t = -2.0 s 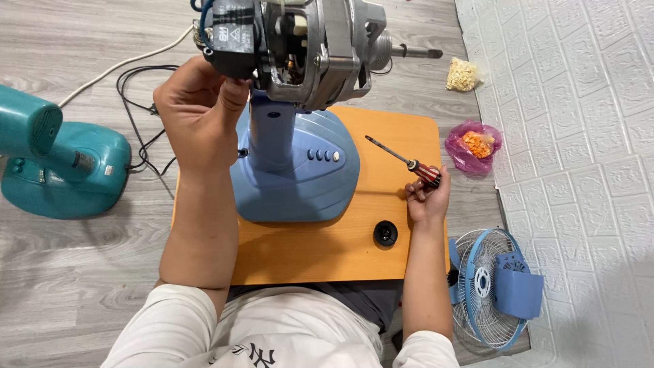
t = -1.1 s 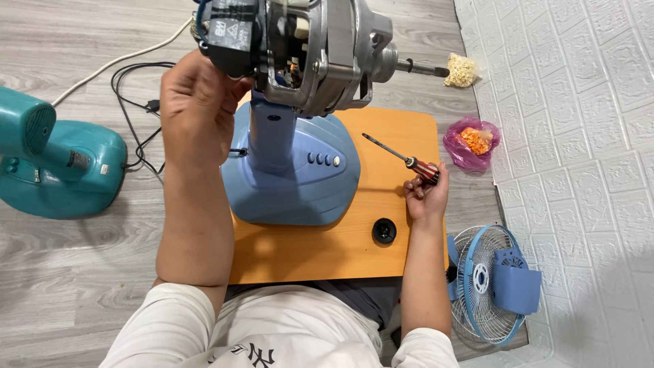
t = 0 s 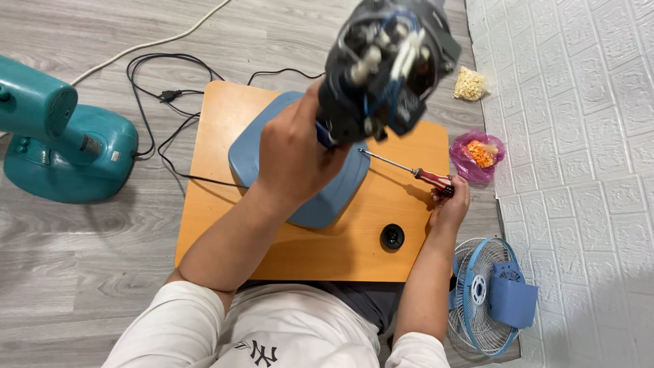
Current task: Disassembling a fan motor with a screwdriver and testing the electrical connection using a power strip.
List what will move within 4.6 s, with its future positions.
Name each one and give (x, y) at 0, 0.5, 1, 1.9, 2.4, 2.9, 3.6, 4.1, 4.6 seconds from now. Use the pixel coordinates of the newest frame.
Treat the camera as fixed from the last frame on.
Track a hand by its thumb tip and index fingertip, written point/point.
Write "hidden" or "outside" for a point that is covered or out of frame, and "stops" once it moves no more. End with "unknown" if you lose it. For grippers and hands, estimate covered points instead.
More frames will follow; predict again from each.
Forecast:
blue table fan with exposed motor: (327, 135) (325, 136) (348, 144) (356, 152) (359, 148) (359, 149) (366, 157) (366, 157) (356, 145)
red-handled screwdriver: (417, 174) (408, 178) (409, 175) (411, 187) (394, 171) stops
left hand: (356, 134)/(333, 83) (354, 162)/(363, 79) (380, 160)/(375, 78) (386, 182)/(370, 89) (387, 181)/(373, 90) (396, 180)/(367, 92) (396, 181)/(372, 98) (396, 180)/(370, 97) (396, 177)/(369, 90)
right hand: (458, 174)/(454, 176) (431, 176)/(432, 183) (429, 177)/(430, 183) (426, 182)/(439, 191) (398, 166)/(426, 150) (419, 163)/(451, 137) (443, 180)/(498, 126) (449, 177)/(490, 120) (423, 201)/(529, 80)

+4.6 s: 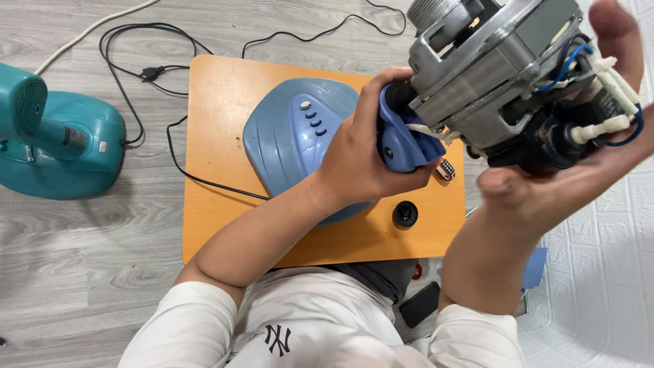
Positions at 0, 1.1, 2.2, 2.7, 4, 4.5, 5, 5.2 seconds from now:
left hand: (431, 167)/(405, 71) (427, 159)/(384, 68) (429, 162)/(382, 66) (430, 171)/(398, 71) (430, 164)/(393, 63) (428, 167)/(398, 66) (425, 175)/(409, 62) (425, 183)/(413, 63)
right hand: (476, 202)/(652, 63) (443, 139)/(607, 67) (462, 149)/(597, 58) (582, 151)/(635, 30) (516, 135)/(603, 56) (507, 174)/(613, 84) (439, 169)/(487, 145) (448, 158)/(488, 145)

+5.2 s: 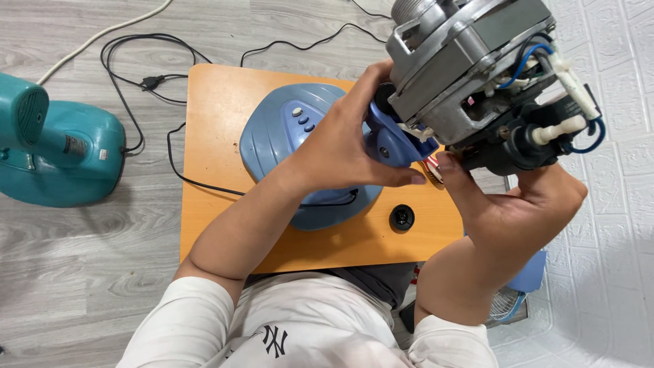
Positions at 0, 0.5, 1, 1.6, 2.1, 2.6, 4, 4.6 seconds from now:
blue table fan with exposed motor: (386, 141) (387, 141) (388, 141) (402, 132) (412, 104) stops
black power cord with plug: (169, 135) (169, 135) (169, 135) (169, 135) (169, 135) (186, 168) outside (213, 354)
left hand: (418, 180)/(403, 63) (418, 173)/(408, 68) (429, 179)/(410, 68) (436, 173)/(410, 55) (281, 155)/(240, 93) (198, 171)/(191, 155) outside/(21, 324) outside
right hand: (439, 154)/(477, 141) (452, 151)/(485, 148) (468, 161)/(489, 152) (410, 198)/(412, 189) (290, 235)/(290, 220) (269, 238)/(260, 206) (480, 210)/(491, 214) (231, 155)/(190, 178)

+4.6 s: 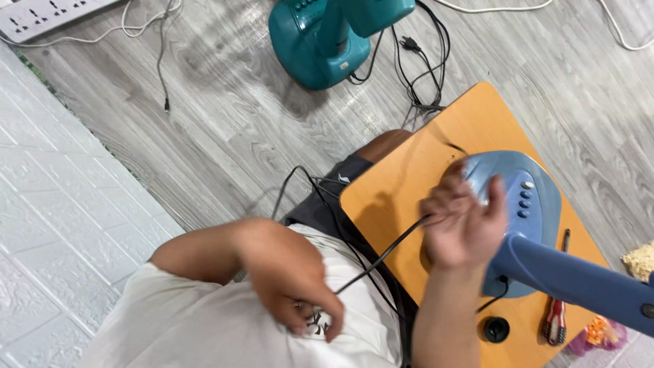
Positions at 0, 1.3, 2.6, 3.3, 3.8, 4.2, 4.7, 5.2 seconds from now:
black power cord with plug: (358, 278) (250, 126) (238, 116) (251, 121) (243, 138) (246, 143) (249, 135) (242, 156)
white power strip with chargers: (46, 12) (46, 12) (58, 3) (109, 26) (109, 37) (143, 52) (197, 84) (192, 91)
white charging cable: (125, 29) (125, 29) (157, 59) (247, 90) (257, 116) stops
left hand: (299, 334)/(326, 337) (142, 55)/(133, 27) (179, 65)/(175, 56) (274, 88)/(269, 89) (137, 84)/(89, 58) (170, 112)/(126, 84) (201, 117)/(154, 111) (199, 135)/(187, 137)
right hand: (498, 180)/(465, 164) (408, 147)/(392, 150) (343, 142)/(343, 140) (348, 140)/(343, 143) (384, 149)/(378, 154) (428, 149)/(422, 147) (346, 123)/(343, 103) (265, 129)/(263, 126)

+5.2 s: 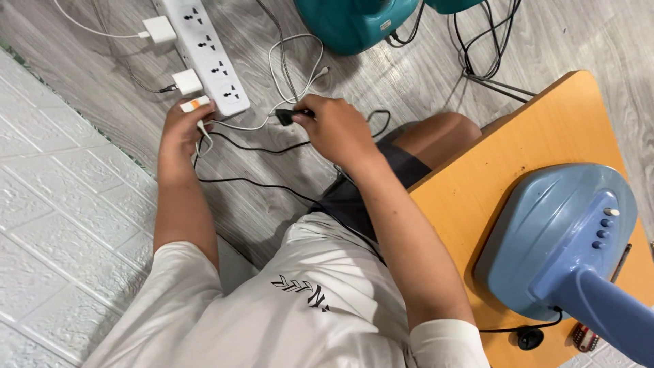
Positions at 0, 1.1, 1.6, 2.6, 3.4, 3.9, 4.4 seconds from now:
black power cord with plug: (271, 151) (267, 147) (268, 144) (281, 123) stops
white power strip with chargers: (204, 46) (206, 36) (210, 35) (221, 42) stops
left hand: (213, 101)/(199, 99) (221, 87)/(204, 91) (231, 93)/(217, 89) (215, 96)/(226, 101) (198, 147)/(170, 129) (204, 142)/(178, 129) (207, 144)/(183, 130)
right hand: (300, 123)/(297, 115) (274, 87)/(279, 91) (274, 85)/(276, 91) (291, 116)/(290, 103) (500, 213)/(573, 220) (507, 214)/(568, 227) (515, 216)/(562, 222)

